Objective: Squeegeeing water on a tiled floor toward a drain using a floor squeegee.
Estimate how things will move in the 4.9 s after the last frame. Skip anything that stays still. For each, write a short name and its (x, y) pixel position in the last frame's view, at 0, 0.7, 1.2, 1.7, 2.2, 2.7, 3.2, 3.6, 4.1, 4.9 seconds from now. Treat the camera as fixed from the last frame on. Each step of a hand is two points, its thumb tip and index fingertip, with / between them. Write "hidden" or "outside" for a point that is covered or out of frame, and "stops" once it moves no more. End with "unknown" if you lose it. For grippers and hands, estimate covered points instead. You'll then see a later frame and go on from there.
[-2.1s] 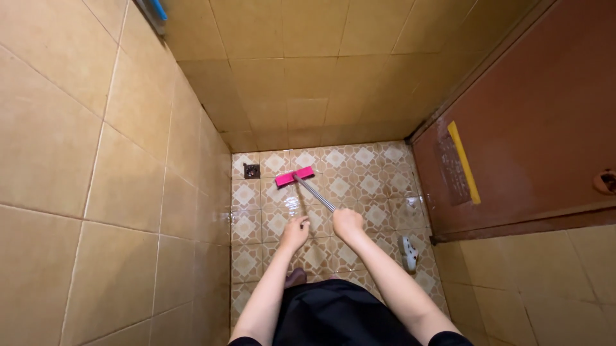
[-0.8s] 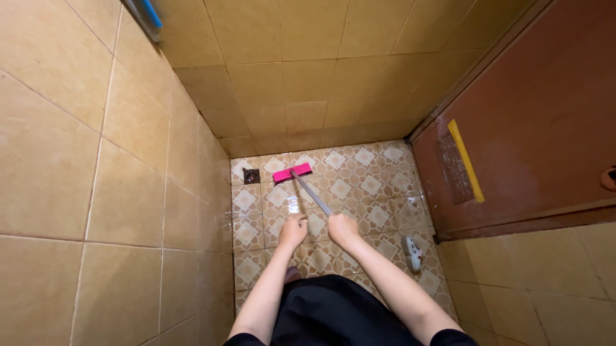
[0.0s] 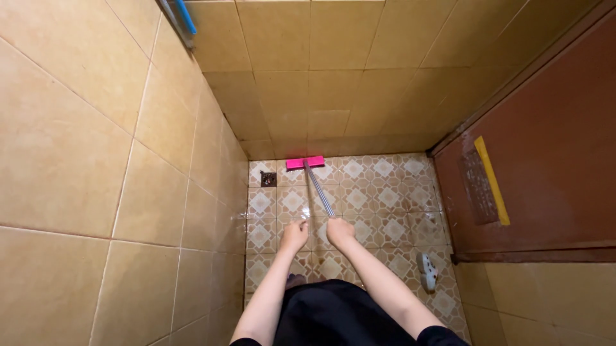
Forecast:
pink floor squeegee with metal handle: (306, 164) (311, 167) (317, 173) (327, 176) (329, 166) (329, 156) (332, 156) (331, 159) (333, 167) (336, 181)
left hand: (307, 222)/(306, 217) (316, 224)/(316, 218) (326, 224)/(324, 219) (331, 218)/(329, 213) (331, 215)/(330, 211) (326, 216)/(326, 211) (326, 212)/(325, 207) (337, 207)/(336, 204) (340, 221)/(341, 215) (349, 226)/(349, 220)
right hand: (333, 223)/(334, 221) (347, 224)/(347, 223) (351, 225)/(353, 226) (360, 220)/(361, 222) (360, 219)/(360, 219) (358, 221)/(358, 221) (356, 220)/(356, 222) (358, 221)/(359, 219) (367, 228)/(366, 227) (377, 234)/(375, 235)

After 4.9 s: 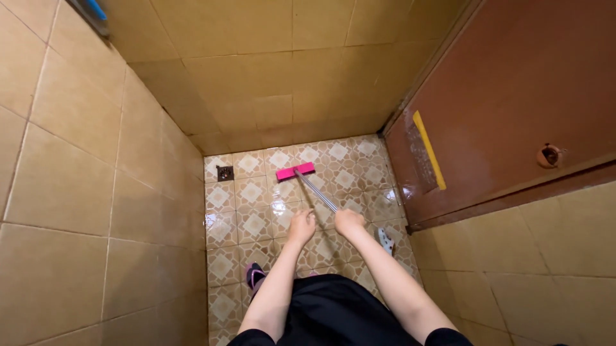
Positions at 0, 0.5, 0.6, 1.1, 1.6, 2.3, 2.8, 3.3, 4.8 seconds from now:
pink floor squeegee with metal handle: (296, 172) (302, 170) (302, 169) (309, 164) (314, 159) (319, 164) (324, 177) (326, 183) (328, 143)
left hand: (313, 213)/(313, 207) (317, 215)/(317, 209) (319, 216)/(318, 209) (316, 217)/(316, 211) (315, 221)/(314, 215) (322, 226)/(321, 219) (333, 233)/(331, 227) (333, 241)/(332, 234) (326, 199)/(325, 188)
right hand: (341, 217)/(340, 218) (345, 224)/(345, 225) (345, 223)/(345, 223) (344, 220)/(346, 223) (346, 215)/(348, 217) (351, 225)/(351, 223) (355, 234)/(355, 233) (357, 238)/(359, 237) (358, 202)/(358, 200)

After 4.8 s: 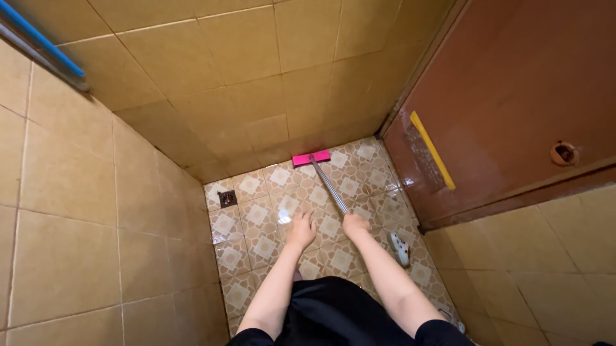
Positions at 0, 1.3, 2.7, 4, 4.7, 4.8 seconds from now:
pink floor squeegee with metal handle: (312, 159) (323, 184) (332, 158) (344, 181) (348, 172) (347, 169)
left hand: (315, 220)/(312, 208) (333, 237)/(332, 228) (333, 215)/(333, 207) (349, 239)/(350, 231) (349, 232)/(350, 223) (349, 228)/(350, 218)
right hand: (349, 216)/(350, 212) (361, 238)/(362, 239) (363, 218)/(364, 216) (377, 242)/(377, 238) (378, 232)/(379, 232) (376, 229)/(378, 229)

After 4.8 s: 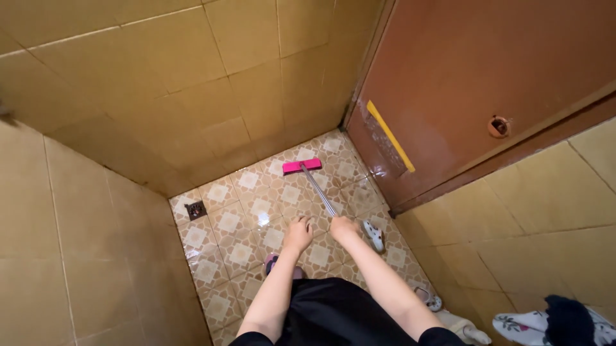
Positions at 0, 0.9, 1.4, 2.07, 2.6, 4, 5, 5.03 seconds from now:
pink floor squeegee with metal handle: (303, 166) (297, 136) (297, 136) (300, 148) (300, 151) (312, 136) (309, 131) (310, 131)
left hand: (310, 223)/(311, 213) (294, 188)/(295, 182) (293, 189)/(294, 181) (298, 202)/(299, 194) (304, 204)/(304, 198) (299, 197)/(300, 190) (295, 190)/(297, 184) (295, 190)/(297, 184)
right hand: (337, 221)/(340, 220) (323, 190)/(326, 189) (321, 189)/(324, 188) (329, 201)/(332, 198) (331, 201)/(336, 205) (331, 195)/(335, 193) stops

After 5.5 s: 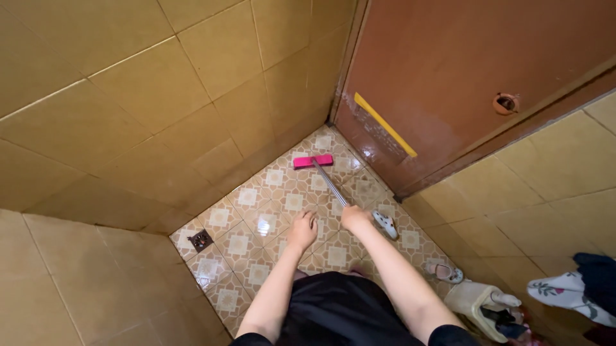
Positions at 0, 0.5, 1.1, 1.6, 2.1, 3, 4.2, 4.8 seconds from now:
pink floor squeegee with metal handle: (314, 161) (319, 163) (319, 153) (320, 152) (323, 157) (326, 152) (333, 149) (335, 160)
left hand: (315, 219)/(316, 209) (311, 222)/(311, 214) (313, 223)/(314, 213) (317, 223)/(317, 215) (324, 220)/(324, 213) (327, 212)/(326, 202) (335, 213)/(334, 204) (343, 215)/(342, 205)
right hand: (347, 211)/(350, 210) (347, 216)/(351, 211) (344, 209)/(350, 204) (352, 216)/(357, 206) (358, 216)/(361, 210) (356, 207)/(359, 204) (362, 203)/(364, 205) (373, 212)/(373, 212)

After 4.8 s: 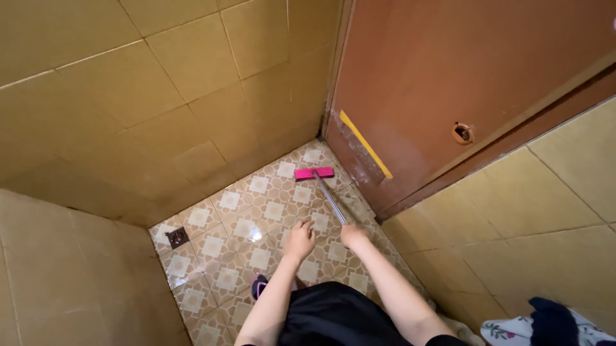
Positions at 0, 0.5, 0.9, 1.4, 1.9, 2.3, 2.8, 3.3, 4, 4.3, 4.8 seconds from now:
pink floor squeegee with metal handle: (315, 174) (312, 174) (316, 166) (309, 152) (307, 135) (305, 127) (310, 125) (324, 126) (339, 142) (337, 137) (330, 131)
left hand: (313, 229)/(313, 219) (316, 234)/(317, 225) (319, 233)/(319, 225) (317, 213)/(317, 204) (308, 189)/(307, 182) (305, 179)/(307, 172) (319, 172)/(318, 163) (341, 168)/(339, 162) (359, 175)/(355, 169) stops
right hand: (347, 230)/(348, 230) (347, 226)/(350, 222) (346, 222)/(349, 216) (342, 213)/(344, 206) (338, 189)/(338, 185) (339, 174)/(341, 174) (345, 165)/(347, 166) (366, 146)/(366, 150) (383, 165)/(384, 169) (382, 162)/(382, 166) (379, 158)/(381, 162)

